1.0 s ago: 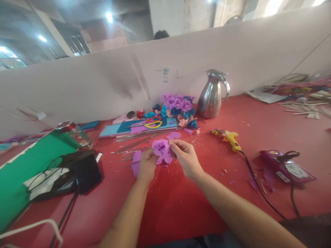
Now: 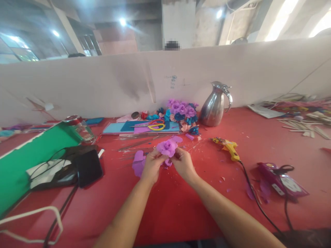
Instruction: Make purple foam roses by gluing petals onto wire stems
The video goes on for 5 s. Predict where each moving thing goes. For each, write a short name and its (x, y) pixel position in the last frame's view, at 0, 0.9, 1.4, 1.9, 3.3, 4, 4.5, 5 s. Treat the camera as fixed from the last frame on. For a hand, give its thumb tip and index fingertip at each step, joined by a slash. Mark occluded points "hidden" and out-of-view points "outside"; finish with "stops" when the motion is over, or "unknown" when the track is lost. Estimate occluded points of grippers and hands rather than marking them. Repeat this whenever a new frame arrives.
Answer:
purple foam rose on wire stem: (167, 147) (139, 135) (138, 143) (153, 149) (114, 155) stops
yellow and red handled scissors: (154, 125) (154, 125) (154, 125) (154, 125) (150, 128) (164, 142) (170, 169) (169, 169)
purple foam petal: hidden (157, 162) (155, 163) (173, 149) (132, 148) (133, 148) (135, 148) (136, 148)
left hand: (171, 155)/(169, 149) (146, 141)/(144, 142) (143, 149)/(144, 146) (170, 153)/(169, 150) (133, 147)/(128, 153) (134, 147)/(128, 154) (136, 148)/(130, 153) (137, 148)/(131, 154)
right hand: (169, 155)/(168, 156) (166, 158)/(164, 160) (155, 171)/(154, 173) (177, 156)/(181, 157) (155, 129)/(156, 125) (159, 146)/(161, 140) (171, 169)/(168, 173) (170, 168)/(169, 173)

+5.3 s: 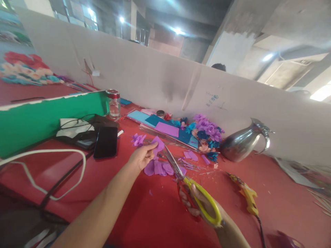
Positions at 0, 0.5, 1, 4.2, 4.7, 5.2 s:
purple foam rose on wire stem: (138, 140) (144, 141) (147, 143) (149, 146) (151, 148) (153, 149)
yellow and red handled scissors: (188, 184) (190, 183) (190, 181) (176, 137) stops
purple foam petal: (158, 144) (163, 148) (166, 151) hidden hidden hidden
left hand: (159, 144)/(151, 147) (164, 149)/(156, 150) (167, 150)/(159, 152) (155, 162)/(153, 152) unknown
right hand: (190, 185)/(180, 187) (193, 180)/(180, 184) (195, 180)/(181, 184) (168, 164)/(164, 165) (167, 162)/(164, 163) (169, 160)/(167, 160)

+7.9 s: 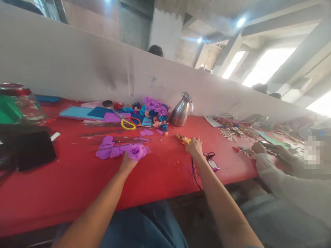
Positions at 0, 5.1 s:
purple foam rose on wire stem: (137, 152) (133, 144)
yellow hot glue gun: (186, 141) (176, 142)
left hand: (142, 150)/(139, 153) (138, 145)/(138, 143)
right hand: (185, 139)/(187, 139) (143, 147)/(139, 148)

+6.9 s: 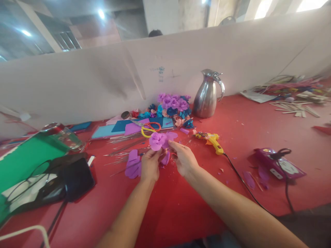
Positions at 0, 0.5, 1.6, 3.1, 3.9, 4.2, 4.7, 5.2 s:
left hand: (164, 147)/(163, 146) (166, 149)/(164, 147) (163, 150)/(162, 145) (160, 147)/(162, 149) (165, 149)/(165, 153) (167, 150)/(167, 153) (160, 147)/(159, 146) (160, 148)/(158, 148)
right hand: (169, 141)/(169, 145) (166, 143)/(165, 146) (163, 148)/(163, 145) (166, 145)/(167, 142) (165, 144)/(166, 145) (164, 144)/(165, 146) (162, 147)/(161, 147) (161, 148)/(162, 148)

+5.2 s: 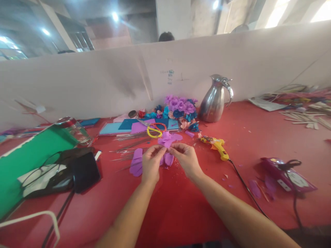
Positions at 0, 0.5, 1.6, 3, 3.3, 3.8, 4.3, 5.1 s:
purple foam rose on wire stem: (167, 140) (167, 150) (164, 150) (182, 168) (180, 166) (163, 142) (158, 138) (161, 138)
yellow hot glue gun: (218, 145) (218, 145) (218, 145) (218, 145) (218, 145) (215, 146) (215, 140) (183, 149)
left hand: (166, 148)/(164, 148) (167, 152)/(166, 146) (166, 155)/(165, 150) (177, 168)/(179, 168) (177, 166)/(179, 167) (164, 149)/(162, 149) (160, 146)/(161, 146) (164, 147)/(164, 148)
right hand: (168, 148)/(168, 148) (170, 152)/(167, 151) (173, 145)/(173, 151) (172, 156)/(176, 163) (177, 146)/(176, 153) (214, 138)/(215, 137) (214, 147)/(216, 149) (181, 157)/(181, 154)

